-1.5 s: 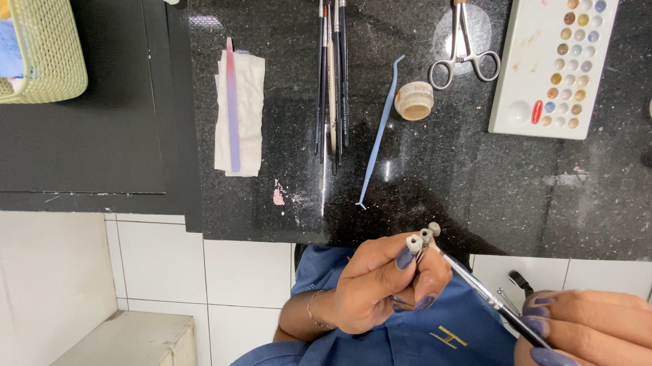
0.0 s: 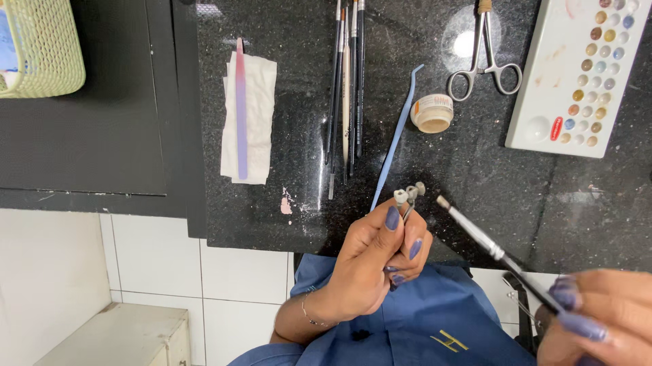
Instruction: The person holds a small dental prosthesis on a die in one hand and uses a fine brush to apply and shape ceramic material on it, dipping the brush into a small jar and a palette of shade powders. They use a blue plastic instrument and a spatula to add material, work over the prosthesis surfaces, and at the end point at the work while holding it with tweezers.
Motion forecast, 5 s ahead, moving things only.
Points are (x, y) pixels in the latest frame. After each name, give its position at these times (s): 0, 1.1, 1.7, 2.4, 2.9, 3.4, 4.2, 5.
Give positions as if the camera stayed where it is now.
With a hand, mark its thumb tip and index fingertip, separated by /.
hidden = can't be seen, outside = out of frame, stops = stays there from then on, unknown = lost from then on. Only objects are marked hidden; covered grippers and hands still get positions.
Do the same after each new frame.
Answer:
fine black-handled brush: (509, 264) (505, 284) (508, 279) (503, 284) (501, 289) (501, 291) (505, 293) (510, 296)
small three-unit dental bridge: (411, 192) (430, 221) (431, 223) (428, 223) (432, 227) (432, 228) (438, 231) (435, 232)
metal tweezers: (405, 219) (422, 245) (423, 246) (422, 246) (425, 250) (425, 251) stops
left hand: (389, 214)/(407, 250) (407, 245)/(421, 275) (406, 244)/(422, 278) (405, 248)/(420, 278) (407, 252)/(423, 281) stops
right hand: (540, 291)/(556, 307) (544, 310)/(562, 332) (553, 313)/(571, 325) (558, 314)/(579, 334) (554, 322)/(577, 340) (558, 324)/(576, 348) (557, 325)/(576, 347) (555, 315)/(567, 330)

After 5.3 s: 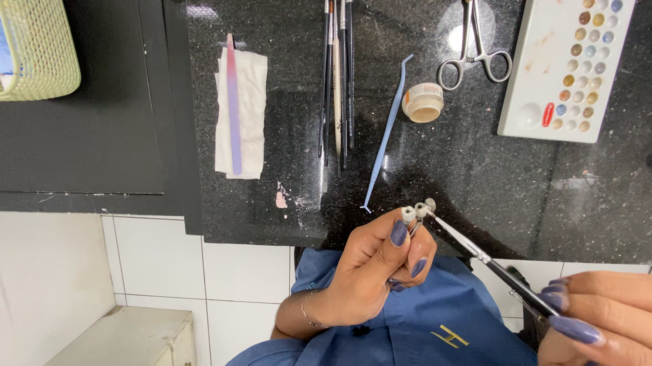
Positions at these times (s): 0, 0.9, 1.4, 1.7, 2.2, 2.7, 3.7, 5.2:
fine black-handled brush: (501, 271) (534, 201) (496, 298) (486, 287) (480, 287) (496, 296) (491, 297) (487, 294)
small three-unit dental bridge: (420, 209) (376, 192) (396, 207) (407, 214) (406, 214) (406, 217) (412, 224) (404, 223)
left hand: (396, 230)/(413, 262) (382, 213)/(411, 221) (394, 223)/(422, 213) (405, 231)/(423, 235) (404, 232)/(420, 237) (403, 232)/(419, 238) (411, 240)/(423, 248) (401, 243)/(428, 240)
right hand: (549, 304)/(571, 323) (498, 174)/(496, 170) (516, 294)/(535, 305) (530, 327)/(536, 320) (525, 328)/(529, 320) (525, 300)/(551, 324) (527, 329)/(540, 334) (517, 325)/(531, 330)

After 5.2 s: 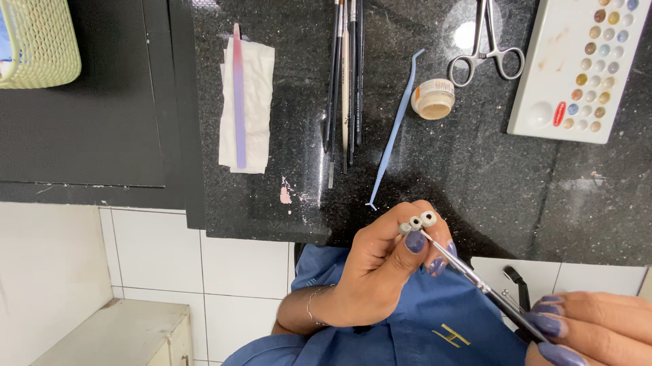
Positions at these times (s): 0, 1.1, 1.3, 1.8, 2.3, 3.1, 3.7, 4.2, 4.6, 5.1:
fine black-handled brush: (495, 296) (548, 181) (541, 178) (523, 309) (537, 330) (539, 336) (533, 340) (537, 344) (542, 340) (540, 337)
small three-unit dental bridge: (417, 223) (394, 201) (396, 202) (435, 260) (456, 271) (462, 278) (460, 280) (463, 282) (463, 284) (469, 291)
metal tweezers: hidden hidden hidden (423, 247) (441, 256) (447, 261) (446, 262) (448, 264) (449, 265) (454, 271)
left hand: (414, 243)/(441, 240) (391, 203)/(417, 216) (392, 204)/(422, 209) (423, 232)/(440, 234) (445, 241)/(455, 243) (455, 250)/(461, 248) (455, 253)/(462, 249) (455, 257)/(462, 251) (458, 256)/(464, 252) (461, 267)/(470, 258)
right hand: (526, 328)/(540, 333) (515, 149)/(511, 154) (503, 136)/(500, 141) (564, 339)/(580, 327) (561, 341)/(579, 333) (573, 356)/(580, 340) (577, 357)/(587, 345) (584, 360)/(593, 345) (580, 361)/(594, 349) (577, 362)/(591, 350)

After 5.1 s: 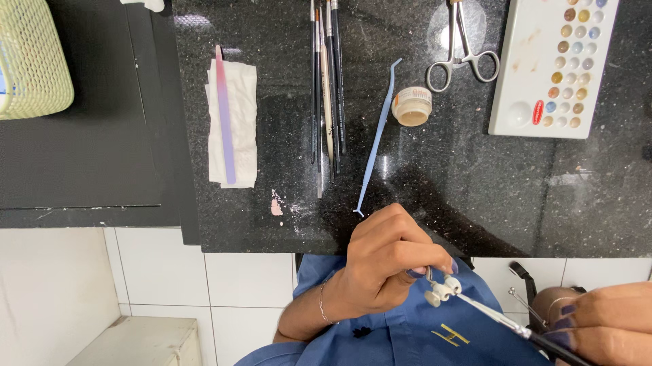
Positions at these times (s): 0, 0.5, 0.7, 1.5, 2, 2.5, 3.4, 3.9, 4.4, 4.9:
fine black-handled brush: (528, 333) (529, 343) (525, 338) (525, 338) (522, 337) (473, 280) (463, 286) (459, 287) (462, 289) (471, 277)
small three-unit dental bridge: (442, 292) (442, 291) (441, 291) (442, 292) (442, 293) (401, 213) (402, 218) (404, 219) (407, 221) (395, 213)
left hand: (432, 268)/(444, 259) (432, 268)/(443, 258) (431, 269)/(443, 259) (432, 268)/(443, 259) (430, 259)/(441, 257) (410, 235)/(429, 253) (411, 238)/(422, 251) (411, 239)/(422, 254) (410, 240)/(426, 250) (404, 230)/(423, 222)
right hand: (564, 357)/(576, 344) (564, 355)/(579, 342) (562, 353)/(578, 341) (557, 346)/(579, 339) (561, 340)/(585, 342) (510, 306)/(519, 316) (485, 322)/(497, 316) (498, 313)/(509, 314) (507, 331)/(518, 331) (507, 313)/(532, 321)

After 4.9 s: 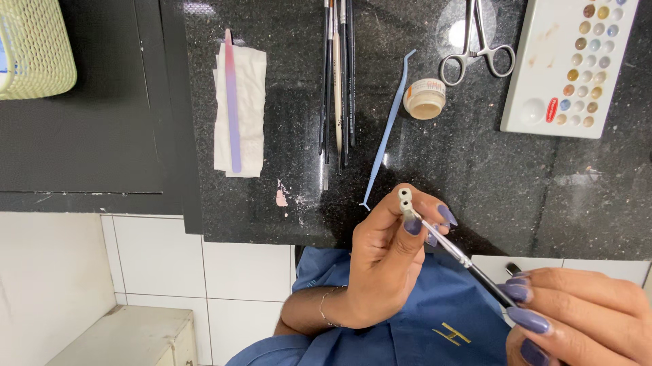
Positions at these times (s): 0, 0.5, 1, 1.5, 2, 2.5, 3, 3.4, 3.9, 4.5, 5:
fine black-handled brush: (479, 273) (482, 287) (481, 288) (485, 287) (538, 203) (525, 245) (491, 256) (490, 252) (494, 262) (491, 263) (557, 302)
small three-unit dental bridge: (406, 204) (409, 204) (405, 208) (404, 205) (378, 189) (394, 176) (406, 184) (407, 182) (413, 189) stops
left hand: (416, 222)/(435, 215) (421, 222)/(437, 220) (417, 225)/(436, 223) (417, 221)/(438, 223) (391, 201)/(418, 200) (396, 198)/(426, 193) (409, 202)/(430, 201) (410, 201)/(431, 193) (417, 208)/(434, 196) (421, 210)/(440, 197) (421, 212)/(444, 206)
right hand: (515, 310)/(542, 319) (507, 321)/(522, 320) (507, 332)/(515, 324) (529, 320)/(543, 317) (498, 171)/(498, 162) (541, 263)/(550, 259) (527, 284)/(533, 286) (525, 281)/(531, 286) (527, 289)/(535, 298) (524, 299)/(532, 303) (543, 305)/(593, 326)

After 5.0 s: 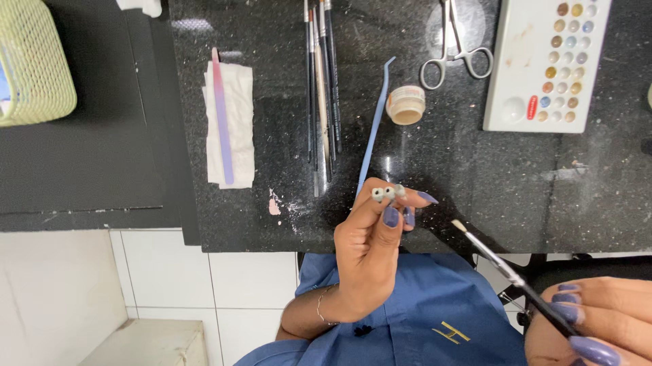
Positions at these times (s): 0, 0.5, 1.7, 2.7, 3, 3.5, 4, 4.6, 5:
fine black-handled brush: (530, 292) (649, 306) outside outside outside outside outside outside hidden
small three-unit dental bridge: (388, 192) (442, 184) (610, 225) outside outside outside outside outside outside
metal tweezers: hidden (462, 237) (583, 285) outside (588, 262) (585, 278) (554, 244) (590, 254) (595, 244)
left hand: (393, 211)/(417, 204) (443, 207)/(469, 211) (600, 258)/(610, 276) outside (612, 234)/(622, 251) (608, 248)/(612, 273) (586, 207)/(598, 237) (621, 225)/(614, 252) (621, 221)/(616, 242)
right hand: (518, 296)/(563, 313) (624, 287)/(641, 278) outside outside outside outside (649, 314)/outside outside unknown

